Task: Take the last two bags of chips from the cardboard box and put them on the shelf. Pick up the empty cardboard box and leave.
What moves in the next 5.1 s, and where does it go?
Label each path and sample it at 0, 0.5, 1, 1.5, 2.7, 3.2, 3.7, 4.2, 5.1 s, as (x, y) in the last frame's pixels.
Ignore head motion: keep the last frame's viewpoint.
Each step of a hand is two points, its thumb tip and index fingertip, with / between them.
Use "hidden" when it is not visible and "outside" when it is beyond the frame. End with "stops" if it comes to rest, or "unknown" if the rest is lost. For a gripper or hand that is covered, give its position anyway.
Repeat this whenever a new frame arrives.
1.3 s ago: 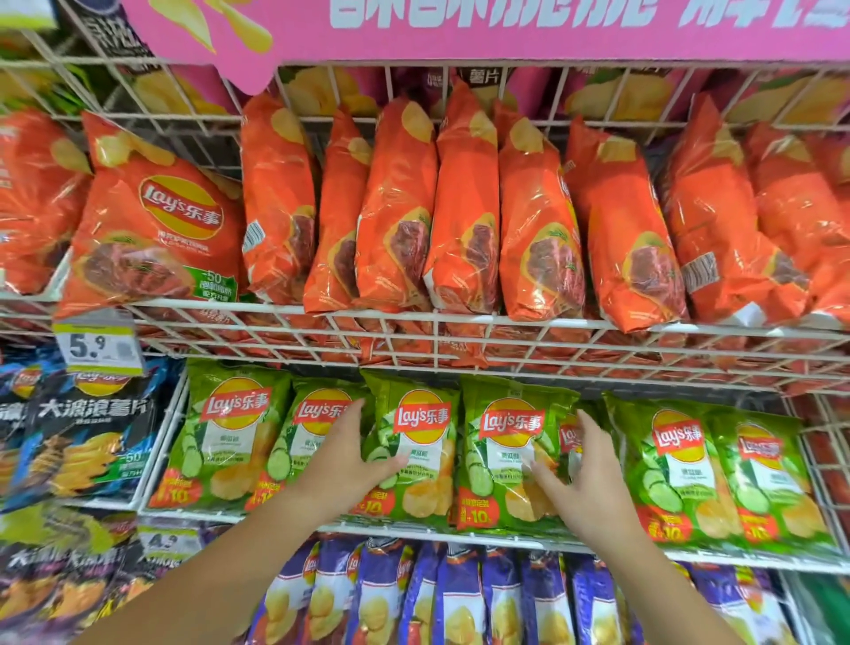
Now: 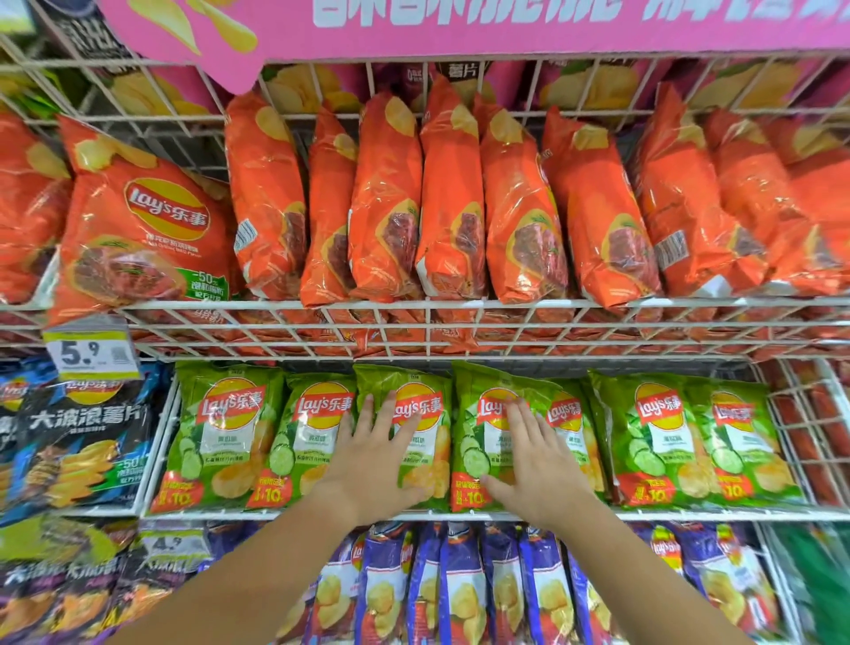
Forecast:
left hand: (428, 486)/(418, 406) (418, 568)/(402, 474) outside outside outside outside outside unknown
right hand: (476, 470)/(509, 398) (488, 544)/(501, 461) outside outside outside outside unknown

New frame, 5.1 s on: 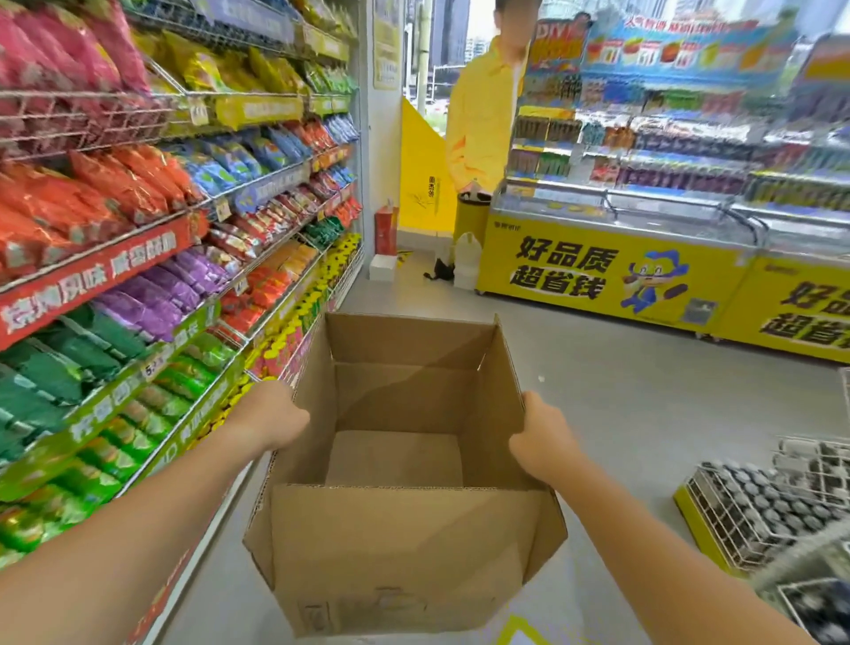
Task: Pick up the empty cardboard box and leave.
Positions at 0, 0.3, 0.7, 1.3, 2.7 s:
open cardboard box: (405, 465) (403, 377) (411, 311) (424, 264) (428, 347)
left hand: (288, 417)/(281, 422) (314, 344)/(310, 344) (347, 282)/(343, 280) (378, 256)/(378, 253) (399, 343)/(396, 347)
right hand: (518, 434)/(513, 408) (494, 363)/(489, 344) (473, 299)/(472, 286) (469, 262)/(468, 254) (458, 354)/(459, 349)

